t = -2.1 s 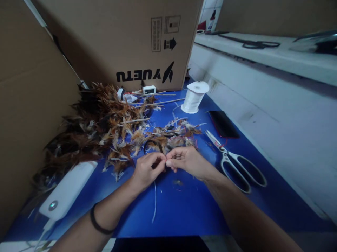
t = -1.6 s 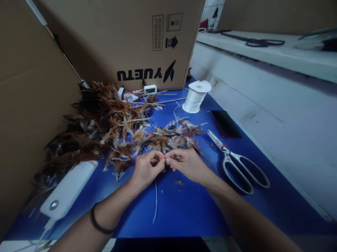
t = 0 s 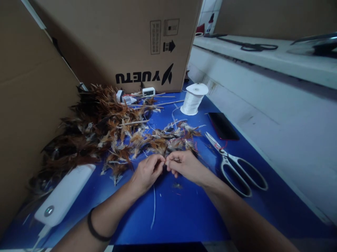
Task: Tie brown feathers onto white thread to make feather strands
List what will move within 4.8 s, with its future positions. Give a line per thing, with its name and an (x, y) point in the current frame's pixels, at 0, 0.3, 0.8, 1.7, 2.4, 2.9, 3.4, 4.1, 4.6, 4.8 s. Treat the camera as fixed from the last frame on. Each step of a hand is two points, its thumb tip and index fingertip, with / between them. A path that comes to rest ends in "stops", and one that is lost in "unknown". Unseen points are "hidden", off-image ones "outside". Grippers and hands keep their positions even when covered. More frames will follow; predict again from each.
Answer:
dark brown feather tuft: hidden hidden hidden (164, 166) (164, 166) (165, 166) (165, 165) (159, 155) (160, 153) (160, 152)
left hand: (161, 163)/(164, 163) (162, 164)/(166, 159) (161, 167)/(167, 164) (163, 161)/(163, 166) (164, 162)/(164, 165) (162, 164)/(164, 164) (161, 164)/(163, 165) (157, 159)/(159, 161) stops
right hand: (169, 165)/(168, 167) (171, 166)/(168, 168) (169, 166)/(167, 167) (170, 163)/(166, 167) (169, 164)/(169, 167) (168, 163)/(168, 167) (167, 164)/(166, 167) (170, 157)/(170, 161) (173, 156)/(172, 159) (173, 156)/(173, 160)

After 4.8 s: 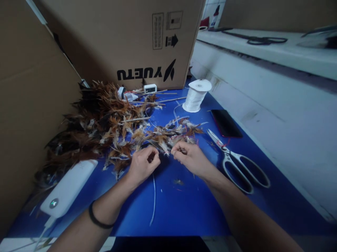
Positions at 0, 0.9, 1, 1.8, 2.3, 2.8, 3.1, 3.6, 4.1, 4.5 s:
white thread: (155, 191) (155, 194) (155, 194) (154, 192) (154, 180) (154, 180) (154, 180) (154, 185) (155, 192) (155, 192)
dark brown feather tuft: (161, 148) (161, 153) (158, 153) (174, 151) (168, 144) (170, 145) (170, 146) hidden hidden hidden
light brown feather tuft: hidden hidden hidden hidden hidden hidden (139, 137) (143, 138) (156, 149) (157, 148)
left hand: (156, 155)/(158, 157) (167, 156)/(166, 164) (166, 157)/(167, 165) (160, 160)/(164, 159) (126, 131)/(122, 133) (134, 136)/(133, 135) (141, 147)/(137, 149) (147, 142)/(144, 147) (161, 155)/(155, 152) (164, 156)/(159, 160)
right hand: (175, 153)/(174, 156) (169, 155)/(168, 159) (169, 156)/(167, 159) (178, 152)/(173, 147) (175, 147)/(174, 146) (182, 147)/(177, 145) (180, 147)/(175, 147) (171, 151)/(169, 151) (163, 159)/(164, 162) (164, 159)/(164, 161)

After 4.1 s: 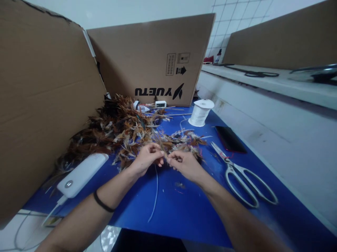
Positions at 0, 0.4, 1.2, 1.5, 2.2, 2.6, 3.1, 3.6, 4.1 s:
light brown feather tuft: (162, 149) (164, 148) (164, 144) (164, 146) (163, 148) (160, 147) (157, 148) (155, 150) (154, 153)
left hand: (167, 152)/(162, 152) (169, 154)/(164, 159) (169, 155)/(165, 160) (168, 154)/(165, 161) (166, 153)/(168, 163) (166, 152)/(167, 155) (166, 153)/(165, 151) stops
right hand: (168, 159)/(168, 163) (168, 158)/(168, 162) (171, 154)/(172, 158) (171, 154)/(171, 157) (172, 154)/(174, 156) (171, 153)/(172, 154) (169, 158)/(171, 160) (174, 154)/(175, 157) (171, 159)/(169, 160)

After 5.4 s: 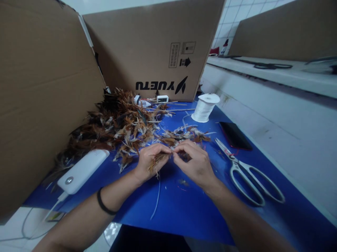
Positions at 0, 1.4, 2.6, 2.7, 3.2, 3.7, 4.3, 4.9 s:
light brown feather tuft: (158, 160) (161, 150) (163, 153) (163, 153) (163, 153) (162, 150) stops
left hand: (170, 156)/(172, 155) (171, 153)/(166, 150) (173, 155)/(171, 159) (173, 155)/(171, 160) (173, 155)/(169, 161) (173, 151)/(170, 156) stops
right hand: (177, 153)/(175, 154) (173, 157)/(175, 154) (174, 161)/(178, 160) (175, 161)/(178, 160) (175, 163)/(178, 160) (176, 151)/(176, 148) (176, 151)/(176, 153) (177, 150)/(178, 151)

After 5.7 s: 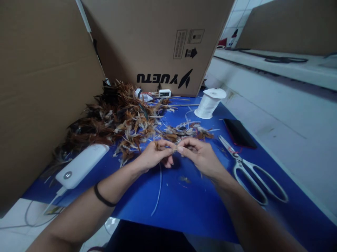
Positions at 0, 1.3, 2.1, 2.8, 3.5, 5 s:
white thread: (161, 181) (172, 187) (171, 187) (168, 188) (164, 189) (158, 190)
light brown feather tuft: (165, 148) (172, 160) (170, 161) stops

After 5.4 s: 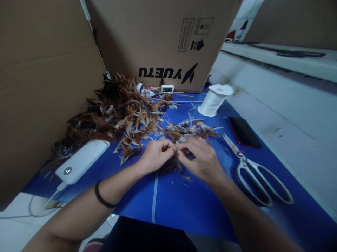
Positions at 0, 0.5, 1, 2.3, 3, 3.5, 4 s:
white thread: (155, 188) (156, 188) (156, 188) (155, 188) (152, 187) (154, 171) (155, 168)
light brown feather tuft: (174, 161) (174, 161) (177, 159) (174, 165) (178, 144) (182, 140) hidden
left hand: (175, 149)/(175, 154) (175, 150)/(177, 153) (177, 147)/(177, 150) (175, 148)/(176, 150) (172, 147)/(172, 153) (158, 129)/(160, 126) (144, 127)/(147, 122)
right hand: (182, 149)/(180, 153) (181, 150)/(181, 152) (181, 150)/(183, 151) (180, 149)/(183, 150) (182, 149)/(182, 150) (187, 144)/(185, 141) (184, 147)/(181, 146)

